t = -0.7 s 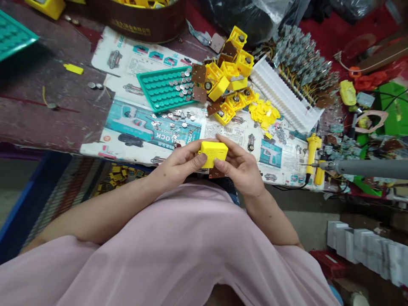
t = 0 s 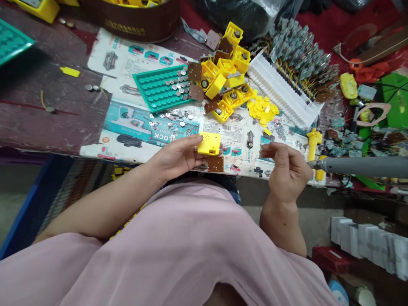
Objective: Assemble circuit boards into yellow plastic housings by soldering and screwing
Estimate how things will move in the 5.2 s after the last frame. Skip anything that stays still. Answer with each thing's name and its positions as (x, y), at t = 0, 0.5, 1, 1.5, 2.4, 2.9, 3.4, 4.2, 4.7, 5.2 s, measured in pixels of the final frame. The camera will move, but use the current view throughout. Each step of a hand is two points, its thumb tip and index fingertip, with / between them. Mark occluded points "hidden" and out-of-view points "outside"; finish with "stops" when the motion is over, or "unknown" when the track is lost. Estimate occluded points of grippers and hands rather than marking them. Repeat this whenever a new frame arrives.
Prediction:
yellow plastic housing: (209, 144) (216, 139) (213, 135) (211, 135) (209, 134) (210, 137) (209, 136) (207, 131) (226, 149) (228, 151)
brown and green circuit board: (215, 164) (223, 158) (226, 148) (227, 147) (220, 151) (218, 155) (222, 150) (215, 150) (223, 166) (222, 164)
grey electric screwdriver: (365, 167) (365, 167) (365, 167) (365, 167) (365, 167) (365, 167) (365, 167) (365, 167) (390, 152) outside
left hand: (205, 137)/(215, 138) (217, 138)/(222, 133) (212, 134)/(219, 131) (209, 132)/(219, 128) (209, 135)/(215, 125) (211, 138)/(216, 131) (209, 138)/(216, 129) (203, 128)/(214, 125) (231, 154)/(228, 137) (231, 158)/(232, 142)
right hand: (281, 150)/(271, 144) (230, 159)/(232, 143) (229, 154)/(225, 150) (229, 153)/(228, 147) (220, 160)/(225, 150) (217, 158)/(214, 156) (224, 154)/(222, 151) (215, 180)/(219, 173) outside (371, 208)/(383, 158)

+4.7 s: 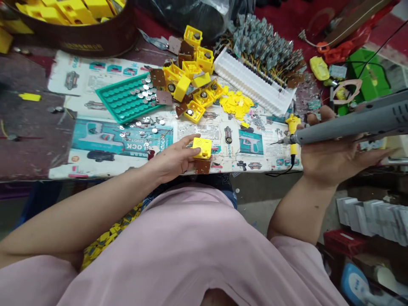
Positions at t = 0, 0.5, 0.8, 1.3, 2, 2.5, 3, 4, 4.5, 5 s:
grey electric screwdriver: (354, 123) outside outside hidden (292, 105) (304, 102) hidden (248, 118) (238, 101) hidden
left hand: (205, 152)/(204, 136) (208, 156)/(208, 141) (204, 145)/(202, 131) (362, 80)/outside (175, 125)/(176, 126) (178, 129)/(182, 130) (202, 152)/(201, 153) (189, 150)/(190, 149) (195, 150)/(202, 133) (196, 150)/(203, 131)
right hand: (399, 148)/(365, 113) (336, 182)/(336, 129) (302, 126)/(302, 100) (256, 111)/(268, 98) (251, 111)/(270, 84) (247, 124)/(257, 95) (251, 132)/(258, 87) (227, 109)/(242, 81) (204, 108)/(219, 81) unknown

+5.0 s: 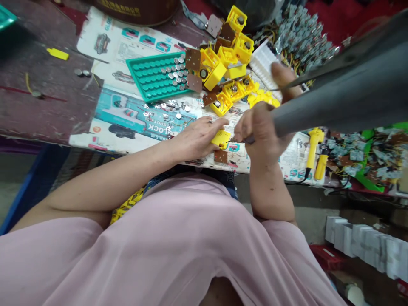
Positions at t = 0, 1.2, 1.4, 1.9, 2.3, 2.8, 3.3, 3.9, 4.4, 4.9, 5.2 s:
yellow plastic housing: (221, 139) (223, 150) (224, 150) (224, 148) (215, 153) (216, 147) stops
brown and green circuit board: (221, 156) (214, 166) (219, 166) (227, 160) (230, 156) (228, 158) (224, 156) (220, 157) (223, 149) stops
left hand: (215, 144)/(226, 126) (211, 168)/(203, 165) (212, 162)/(206, 166) (216, 162)/(220, 129) (206, 149)/(235, 134) (214, 154)/(227, 132) (208, 153)/(215, 151) (210, 153)/(214, 148) (209, 153)/(212, 150) stops

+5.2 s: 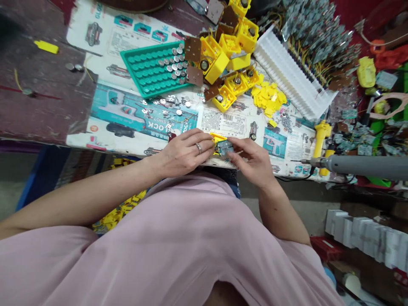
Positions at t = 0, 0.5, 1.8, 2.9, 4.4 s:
brown and green circuit board: (224, 148) (219, 142) (221, 144) (217, 147) (216, 150)
right hand: (230, 155)/(227, 139) (225, 142)/(218, 137) (230, 143)/(225, 141) (224, 146)/(220, 143) (222, 157)/(216, 156)

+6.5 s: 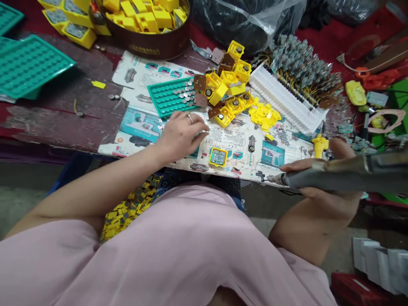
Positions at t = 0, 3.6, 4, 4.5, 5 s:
yellow plastic housing: (218, 157) (220, 142) (216, 145) (218, 147) (209, 137)
brown and green circuit board: (218, 156) hidden (217, 145) (218, 147) hidden
grey electric screwdriver: (347, 174) (372, 173) stops
left hand: (208, 136)/(209, 133) (212, 135)/(227, 140) (215, 155)/(220, 127) (215, 154)/(219, 122) (205, 134)/(214, 128)
right hand: (295, 185)/(331, 135) (252, 172)/(257, 164) (226, 157)/(233, 134) (225, 149)/(221, 136) (213, 151)/(220, 127)

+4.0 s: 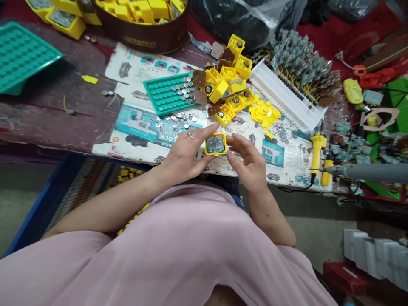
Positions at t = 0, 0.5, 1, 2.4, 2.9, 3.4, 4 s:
yellow plastic housing: (215, 144) (217, 146) (208, 137) hidden hidden hidden hidden
bunch of yellow housings: hidden hidden hidden outside outside outside (88, 15)
left hand: (214, 155)/(219, 125) (214, 154)/(219, 121) (204, 134)/(212, 127) (133, 189)/(132, 182) (82, 109)/(95, 120) (95, 6)/outside (117, 45)/(108, 17)
right hand: (225, 157)/(232, 133) (225, 149)/(220, 135) (212, 151)/(219, 126) (208, 160)/(205, 156) unknown

